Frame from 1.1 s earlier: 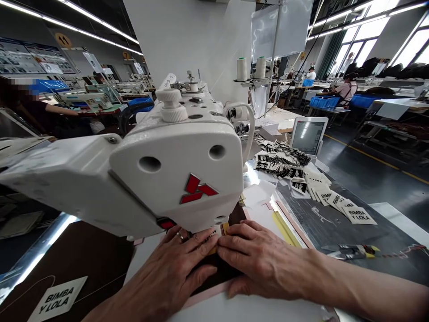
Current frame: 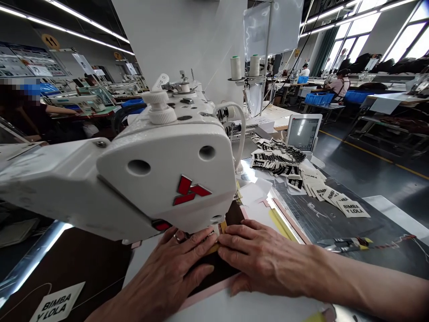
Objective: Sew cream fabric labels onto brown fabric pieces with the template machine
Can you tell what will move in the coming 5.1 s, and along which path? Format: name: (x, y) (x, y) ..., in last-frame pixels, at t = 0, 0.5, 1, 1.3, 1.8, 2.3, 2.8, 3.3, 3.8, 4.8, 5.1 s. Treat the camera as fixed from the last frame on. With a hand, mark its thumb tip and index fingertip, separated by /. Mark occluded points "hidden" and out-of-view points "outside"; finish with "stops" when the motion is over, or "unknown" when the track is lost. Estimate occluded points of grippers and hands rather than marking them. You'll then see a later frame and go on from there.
brown fabric piece with cream label: (216, 259) (222, 253) (220, 253) (220, 254) (221, 254) (221, 253) (220, 253) (221, 253) (221, 251) (218, 241) (218, 245)
left hand: (205, 263)/(218, 235) (204, 263)/(218, 238) (203, 263)/(218, 238) (204, 263)/(217, 235) (202, 264)/(216, 236) (202, 264)/(217, 234) (203, 263)/(217, 236) (205, 262)/(219, 235) (204, 261)/(218, 234) (203, 249)/(212, 224) (194, 263)/(201, 231)
right hand: (229, 299)/(220, 256) (256, 273)/(247, 246) (253, 274)/(247, 247) (254, 274)/(247, 248) (254, 274)/(247, 246) (254, 274)/(247, 247) (254, 273)/(246, 247) (253, 273)/(246, 246) (253, 270)/(245, 243) (255, 265)/(246, 239) (258, 257)/(251, 237)

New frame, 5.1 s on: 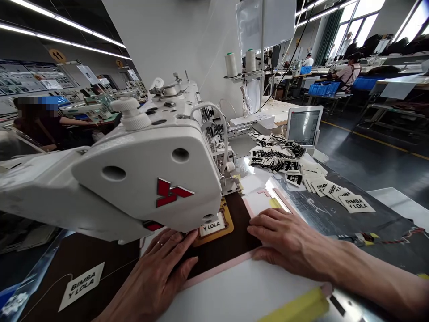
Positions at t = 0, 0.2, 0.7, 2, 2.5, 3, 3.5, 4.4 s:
brown fabric piece with cream label: (216, 243) (218, 249) (218, 249) (219, 248) (220, 246) (224, 261) outside (204, 320)
left hand: (192, 261)/(198, 230) (188, 282)/(193, 248) (185, 287)/(191, 255) (201, 277)/(199, 246) (191, 264)/(202, 248) (187, 286)/(202, 271) outside outside
right hand: (253, 254)/(248, 235) (260, 235)/(254, 223) (253, 238)/(247, 232) (250, 253)/(250, 250) (255, 243)/(259, 254) (255, 258)/(258, 267) outside outside

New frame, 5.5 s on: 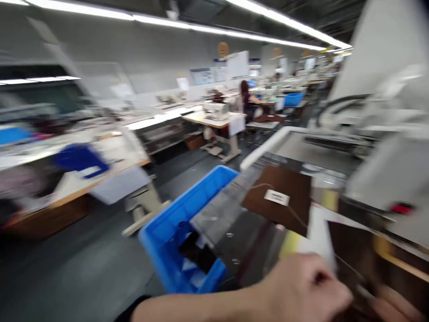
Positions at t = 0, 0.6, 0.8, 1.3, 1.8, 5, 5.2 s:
brown fabric piece with cream label: (359, 264) (337, 277) (333, 275) (325, 274) (324, 273) (314, 253) (314, 253)
brown fabric piece with cream label: (280, 198) (280, 198) (280, 198) (280, 198) (280, 198) hidden (236, 209)
thread snips: hidden hidden hidden hidden hidden (384, 286) (286, 229)
left hand: (343, 294)/(336, 294) (390, 288)/(372, 284) (391, 293)/(371, 284) (355, 273)/(346, 273) (359, 275)/(346, 274) unknown
right hand: (328, 290)/(322, 286) (385, 292)/(387, 303) (381, 286)/(383, 299) (380, 285)/(382, 299) (377, 284)/(380, 298) (424, 314)/(407, 302) (290, 239)/(297, 247)

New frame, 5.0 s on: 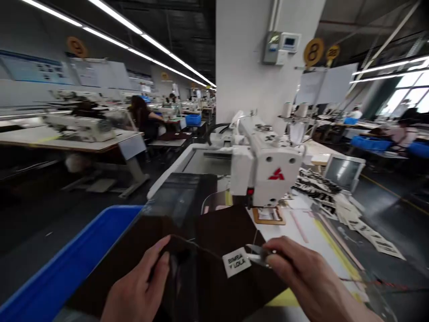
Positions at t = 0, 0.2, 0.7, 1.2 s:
brown fabric piece with cream label: hidden (137, 275) (130, 279) (126, 287)
thread snips: (260, 256) (197, 258) (187, 248) (176, 267)
right hand: (272, 260)/(267, 258) (205, 266)/(212, 270) (196, 245)/(204, 255) (192, 267)/(195, 273)

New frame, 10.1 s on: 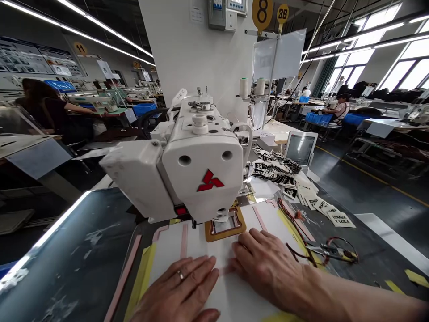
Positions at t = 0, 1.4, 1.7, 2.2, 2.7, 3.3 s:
right hand: (235, 260)/(237, 262) (233, 291)/(225, 230) (235, 292)/(227, 224) (236, 297)/(227, 226) (223, 307)/(216, 231) (225, 303)/(217, 229)

